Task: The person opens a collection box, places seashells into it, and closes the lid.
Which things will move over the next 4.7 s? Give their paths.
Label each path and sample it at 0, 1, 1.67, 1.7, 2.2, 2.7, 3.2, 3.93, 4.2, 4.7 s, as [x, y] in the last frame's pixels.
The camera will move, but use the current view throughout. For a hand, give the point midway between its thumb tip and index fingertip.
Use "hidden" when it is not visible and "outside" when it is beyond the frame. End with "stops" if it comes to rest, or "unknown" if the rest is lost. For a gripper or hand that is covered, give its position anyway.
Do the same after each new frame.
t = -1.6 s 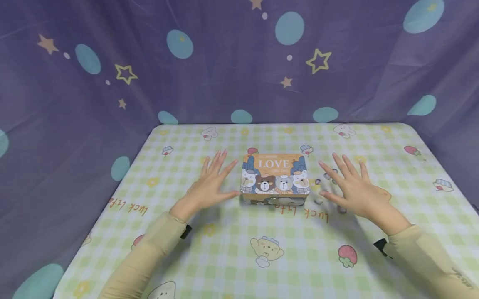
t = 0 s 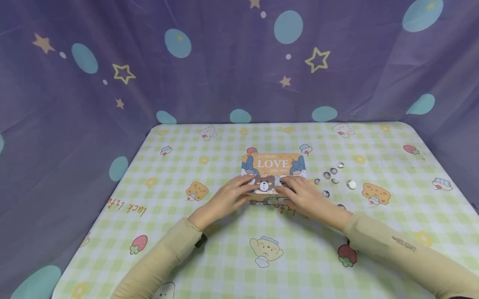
cartoon bear tin box with hinged lid: [274, 177] [274, 177] [274, 177] [274, 177] [274, 177] [274, 176] [274, 176] [274, 175] [274, 172] [274, 166]
left hand: [249, 192] [250, 193] [249, 193] [249, 193] [249, 193] [249, 192] [246, 187] [241, 158] [238, 147] [234, 132]
right hand: [273, 194] [271, 193] [267, 197] [267, 197] [265, 196] [268, 202] [270, 193] [282, 158] [294, 148] [303, 131]

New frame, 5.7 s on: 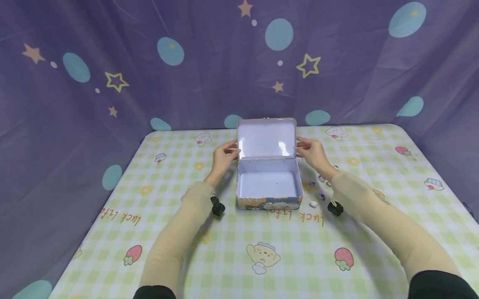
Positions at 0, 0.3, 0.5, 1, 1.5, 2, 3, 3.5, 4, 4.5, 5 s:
left hand: [232, 145] [235, 147] [235, 148] [234, 152] [233, 152] [233, 163] [232, 174] stops
right hand: [291, 142] [290, 145] [290, 148] [290, 150] [292, 150] [304, 152] [330, 179] [338, 185] [338, 187] [338, 187] [337, 183]

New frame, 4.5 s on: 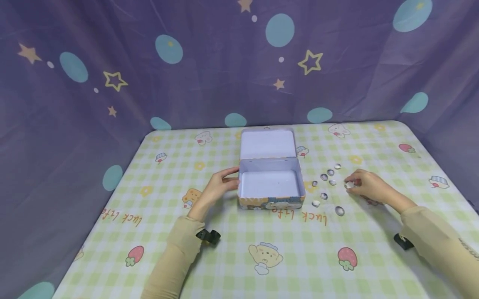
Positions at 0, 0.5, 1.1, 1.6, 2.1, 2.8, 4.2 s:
larger white seashell: [350, 184] [347, 181] [336, 167] [319, 161] [303, 158] [285, 163] [281, 178]
right hand: [340, 185] [339, 181] [328, 167] [311, 161] [295, 159] [276, 166] [270, 175]

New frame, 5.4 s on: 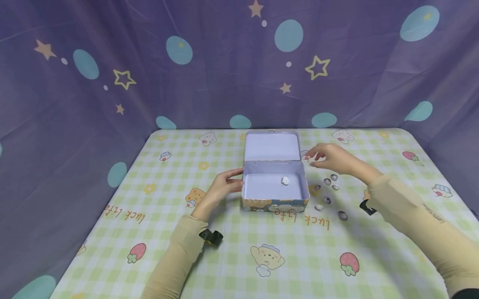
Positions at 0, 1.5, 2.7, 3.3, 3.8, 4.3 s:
small white seashell: hidden [339, 169] [339, 171] [337, 169] [334, 165] [327, 160]
right hand: [303, 160] [333, 169] [333, 171] [333, 168] [329, 165] [320, 160]

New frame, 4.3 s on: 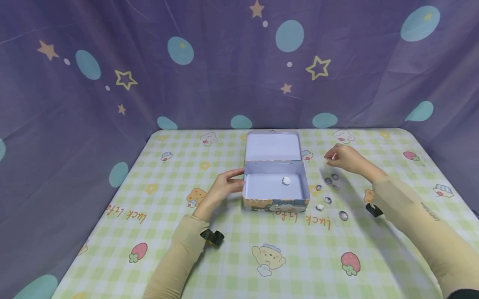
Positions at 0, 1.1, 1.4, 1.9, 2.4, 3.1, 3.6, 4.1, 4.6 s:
small white seashell: [328, 159] [299, 156] [290, 159] [279, 165] [275, 170] [273, 174] stops
right hand: [321, 160] [294, 156] [285, 158] [274, 166] [268, 172] [267, 175] [272, 174] [287, 170] [304, 170]

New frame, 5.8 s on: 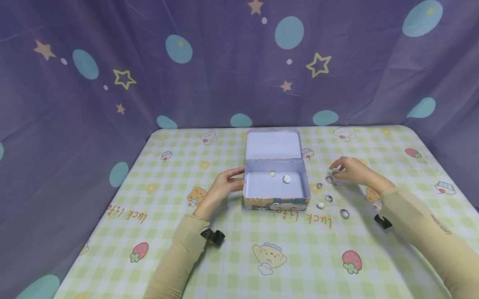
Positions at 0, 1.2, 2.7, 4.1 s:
small purple-gray seashell: [335, 174] [334, 174] [332, 167] [296, 167]
right hand: [326, 173] [328, 175] [326, 170] [291, 169]

